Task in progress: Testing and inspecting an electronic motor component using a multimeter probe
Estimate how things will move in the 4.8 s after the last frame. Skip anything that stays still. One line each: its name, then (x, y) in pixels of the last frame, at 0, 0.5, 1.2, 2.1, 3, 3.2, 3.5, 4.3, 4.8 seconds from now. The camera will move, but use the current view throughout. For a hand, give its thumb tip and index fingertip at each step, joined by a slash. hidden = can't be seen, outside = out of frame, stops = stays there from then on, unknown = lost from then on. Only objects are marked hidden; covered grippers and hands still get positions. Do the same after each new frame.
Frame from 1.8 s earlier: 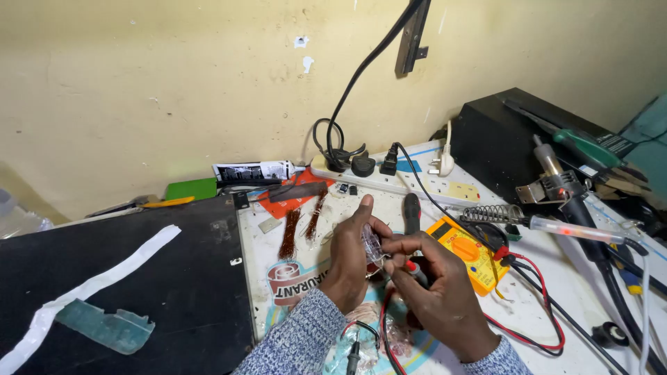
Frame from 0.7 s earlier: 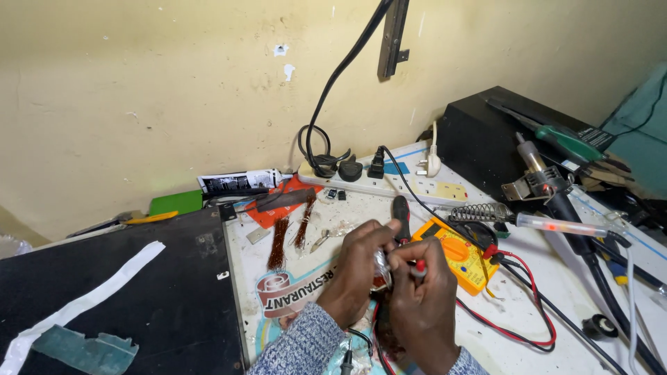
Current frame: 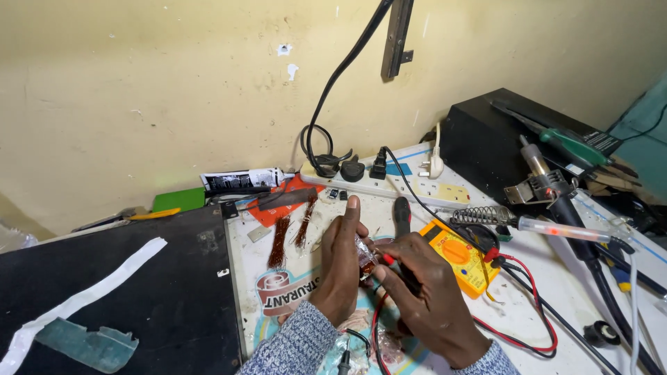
copper-wound motor coil: (365, 260) (352, 247) (360, 252) (356, 260) (359, 260) (392, 269) (381, 273) (364, 256) (384, 246)
red multimeter probe: (397, 267) (375, 264) (379, 266) (395, 271) (415, 247) (437, 247) (422, 249) (401, 270) (433, 252)
left hand: (349, 200)/(359, 237) (339, 200)/(342, 231) (353, 214)/(339, 242) (312, 216)/(354, 243) (350, 214)/(357, 236) (406, 232)/(398, 256) (371, 214)/(380, 261) (334, 205)/(367, 232) (371, 227)/(386, 216)
right hand: (377, 266)/(369, 249) (373, 271)/(366, 254) (379, 271)/(373, 257) (366, 277)/(372, 259) (384, 246)/(379, 251) (404, 245)/(410, 254) (400, 254)/(397, 267) (372, 275)/(373, 256) (404, 246)/(403, 245)

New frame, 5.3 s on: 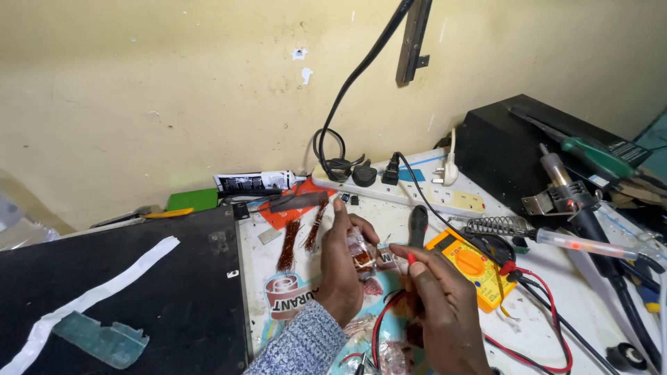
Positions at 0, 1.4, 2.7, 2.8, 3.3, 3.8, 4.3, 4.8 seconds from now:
copper-wound motor coil: (360, 251) (374, 254) (381, 261) (378, 260) (375, 263) (378, 259) (373, 263) (379, 262)
red multimeter probe: (414, 264) (387, 279) (392, 274) (390, 271) (404, 274) (407, 274) (414, 264) (405, 283)
left hand: (337, 201)/(370, 237) (350, 208)/(370, 251) (365, 217)/(384, 271) (359, 213)/(387, 263) (351, 210)/(384, 259) (355, 212)/(376, 259) (346, 209)/(384, 257) (358, 214)/(390, 257)
right hand: (417, 264)/(391, 248) (382, 285)/(384, 270) (389, 281)/(386, 257) (388, 276)/(383, 256) (384, 273)/(380, 264) (393, 271)/(400, 284) (390, 264)/(385, 270) (393, 281)/(389, 270)

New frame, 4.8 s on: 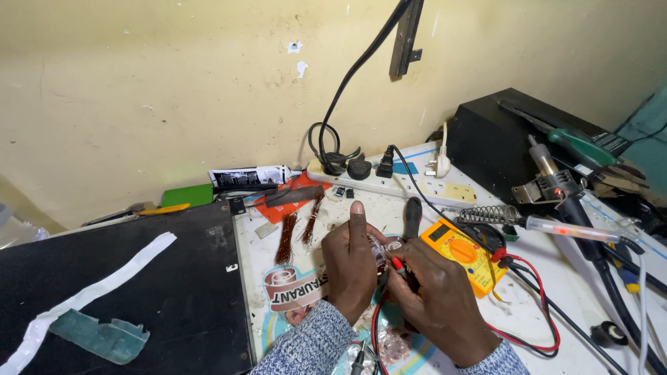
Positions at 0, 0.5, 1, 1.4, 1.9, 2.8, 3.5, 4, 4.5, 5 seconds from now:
copper-wound motor coil: (377, 252) (375, 257) (369, 258) (367, 258) (377, 259) (372, 257) (382, 274) (361, 249) stops
red multimeter probe: (402, 271) (403, 273) (407, 265) (410, 273) (409, 274) (402, 279) (435, 238) (409, 254) (386, 275) (383, 278)
left hand: (356, 206)/(387, 247) (359, 209)/(385, 252) (360, 205)/(391, 243) (358, 204)/(390, 230) (369, 207)/(384, 237) (360, 208)/(370, 238) (372, 218)/(381, 253) (340, 198)/(359, 235) stops
right hand: (391, 269)/(386, 259) (395, 270)/(393, 274) (383, 259)/(389, 268) (383, 265)/(373, 249) (393, 271)/(396, 275) (385, 270)/(379, 255) (408, 230)/(399, 241) (418, 250)/(389, 228) (376, 279)/(375, 261) (371, 283)/(370, 267)

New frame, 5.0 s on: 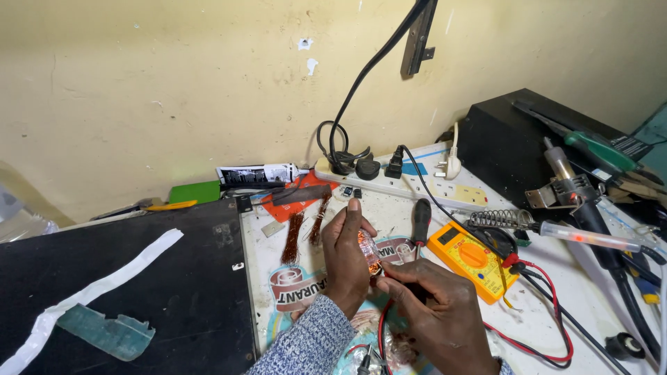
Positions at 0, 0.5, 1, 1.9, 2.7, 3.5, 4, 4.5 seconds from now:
red multimeter probe: (392, 280) (393, 280) (387, 271) (413, 268) (395, 278) (391, 278) stops
left hand: (352, 200)/(368, 237) (354, 203)/(369, 241) (353, 208)/(373, 244) (360, 203)/(355, 238) (357, 202)/(353, 238) (333, 201)/(360, 236) stops
right hand: (379, 285)/(379, 269) (381, 287)/(385, 270) (379, 274)/(385, 268) (385, 260)/(390, 258) (377, 275)/(378, 280) (385, 283)/(381, 268) (381, 283)/(378, 267) (386, 281)/(384, 267)

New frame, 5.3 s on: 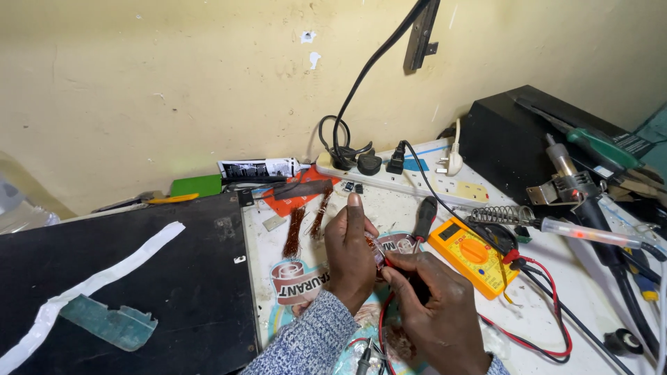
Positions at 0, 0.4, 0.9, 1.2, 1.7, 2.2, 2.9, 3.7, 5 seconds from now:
red multimeter probe: (394, 269) (394, 267) (397, 267) (396, 264) (399, 263) (407, 264) (420, 266) (415, 265) (426, 256)
right hand: (385, 272)/(385, 259) (390, 271)/(383, 258) (392, 267)/(383, 244) (390, 263)/(382, 244) (391, 262)/(381, 245) (396, 259)/(387, 239) (395, 259)/(384, 251) (395, 255)/(398, 267) (395, 247)/(395, 252)

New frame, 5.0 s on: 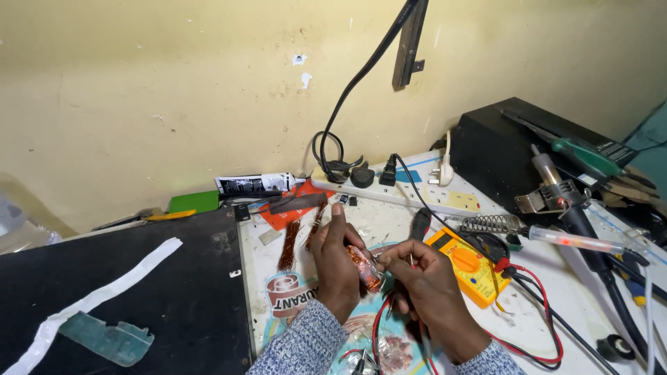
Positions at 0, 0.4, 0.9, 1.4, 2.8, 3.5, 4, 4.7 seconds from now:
copper-wound motor coil: (365, 268) (362, 260) (368, 265) (363, 263) (357, 263) (363, 269) (366, 279) (389, 258)
red multimeter probe: (413, 266) (400, 276) (400, 281) (401, 271) (409, 275) (407, 273) (445, 267) (432, 281)
left hand: (333, 205)/(360, 247) (328, 203)/(354, 241) (330, 205)/(355, 241) (320, 205)/(350, 241) (315, 205)/(343, 239) (343, 206)/(359, 243) (348, 209)/(361, 253) (378, 222)/(390, 230)
right hand: (383, 257)/(383, 262) (372, 276)/(369, 256) (384, 267)/(388, 275) (379, 266)/(372, 257) (372, 268)/(367, 258) (378, 268)/(380, 271) (405, 249)/(410, 260) (408, 255)/(402, 240)

